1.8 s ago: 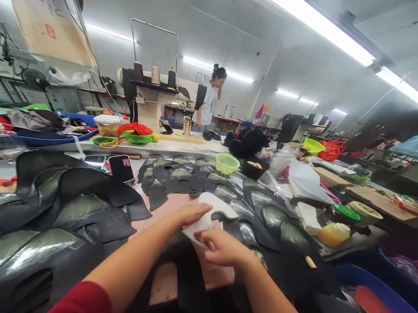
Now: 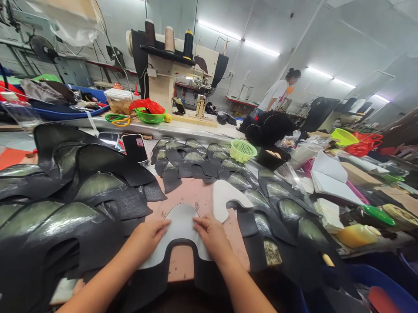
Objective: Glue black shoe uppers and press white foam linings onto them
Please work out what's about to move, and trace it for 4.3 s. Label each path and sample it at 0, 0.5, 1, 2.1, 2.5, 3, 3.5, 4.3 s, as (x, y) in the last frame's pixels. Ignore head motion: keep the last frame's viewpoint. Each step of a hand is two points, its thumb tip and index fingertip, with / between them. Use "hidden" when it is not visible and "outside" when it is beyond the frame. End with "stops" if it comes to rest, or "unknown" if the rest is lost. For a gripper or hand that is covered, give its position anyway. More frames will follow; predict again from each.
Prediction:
black shoe upper: (180, 243) (180, 244) (183, 247) (163, 279) (159, 284) (162, 290) (157, 284) (166, 279)
left hand: (166, 228)/(172, 222) (165, 228)/(169, 219) (153, 250)/(148, 256) unknown
right hand: (195, 226)/(189, 218) (200, 225)/(196, 221) (212, 246)/(213, 246) (185, 264)/(182, 251) (161, 273)/(159, 251) (165, 265)/(163, 256) (170, 246)/(162, 242) (190, 242)/(174, 239)

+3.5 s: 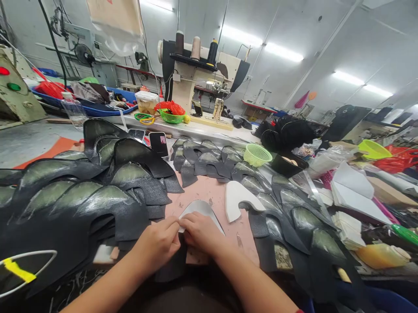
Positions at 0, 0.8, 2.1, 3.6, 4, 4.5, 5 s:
black shoe upper: (175, 261) (181, 259) (215, 254) (207, 237) (184, 253) (208, 247) (207, 249)
white foam lining: (198, 210) (193, 212) (207, 213) (206, 218) (191, 218) (199, 220) (198, 221)
left hand: (172, 232)/(176, 238) (164, 298)/(187, 249) (206, 230)/(208, 218) (201, 216)/(207, 204) (173, 274)/(180, 259) (161, 284)/(173, 278) (163, 283)/(171, 280)
right hand: (186, 231)/(179, 227) (204, 230)/(189, 226) (230, 249)/(220, 247) (213, 226)/(206, 213) (198, 209)/(199, 204) (169, 252)/(167, 255) (171, 252)/(167, 255)

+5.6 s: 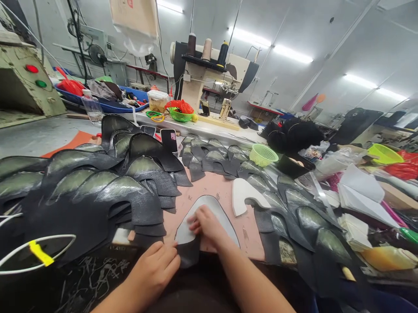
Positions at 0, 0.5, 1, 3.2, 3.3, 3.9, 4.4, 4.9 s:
black shoe upper: (189, 252) (189, 244) (224, 247) hidden hidden hidden hidden hidden
white foam lining: (206, 207) (205, 199) (217, 213) hidden hidden hidden hidden hidden
stack of white foam linings: (244, 192) (244, 192) (244, 192) (244, 192) (244, 192) (236, 188) stops
black shoe upper: (332, 246) (332, 246) (332, 246) (290, 222) (276, 217) (222, 202) (226, 202) (221, 196)
left hand: (175, 259)/(179, 262) (202, 212)/(207, 212) (210, 211)/(210, 204) (234, 232)/(239, 197) (230, 223)/(233, 193) (201, 226)/(212, 207) (209, 225)/(216, 201) (237, 195)/(233, 180)
right hand: (199, 209)/(196, 213) (209, 203)/(206, 205) (249, 279)/(244, 290) (294, 222)/(288, 228) (280, 212)/(273, 215) (250, 183)/(246, 180) (247, 180)/(244, 177) (244, 178)/(240, 176)

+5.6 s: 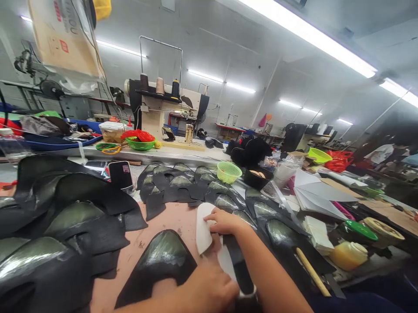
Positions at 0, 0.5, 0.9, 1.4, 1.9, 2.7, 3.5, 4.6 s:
black shoe upper: (163, 258) (162, 288) (164, 278) (163, 278) (166, 279) (155, 289) (158, 299) (154, 299)
white foam lining: (227, 263) (164, 261) (166, 253) (167, 253) (170, 253) (157, 265) (163, 260) (161, 261)
left hand: (225, 289)/(224, 295) (149, 265)/(152, 249) (149, 262)/(157, 252) (151, 260)/(159, 252) (151, 262)/(158, 254) (143, 265)/(154, 256) outside outside
right hand: (210, 227)/(203, 220) (180, 268)/(177, 236) (182, 257)/(173, 247) (183, 257)/(175, 248) (194, 270)/(189, 264) (155, 257)/(151, 243) (131, 312)/(127, 307) outside

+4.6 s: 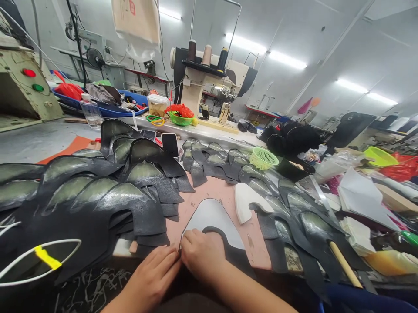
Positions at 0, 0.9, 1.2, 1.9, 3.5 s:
black shoe upper: (217, 235) (221, 237) (220, 235) (194, 254) (234, 250)
white foam lining: (210, 214) (211, 214) (211, 214) (201, 212) (227, 220)
left hand: (173, 270)/(184, 261) (178, 268)/(186, 262) (178, 268)/(184, 263) (182, 277)/(181, 266) (220, 224)/(225, 209)
right hand: (184, 247)/(181, 251) (188, 240)/(186, 243) (187, 243)/(186, 249) (205, 208)/(203, 212) (251, 258)/(242, 253)

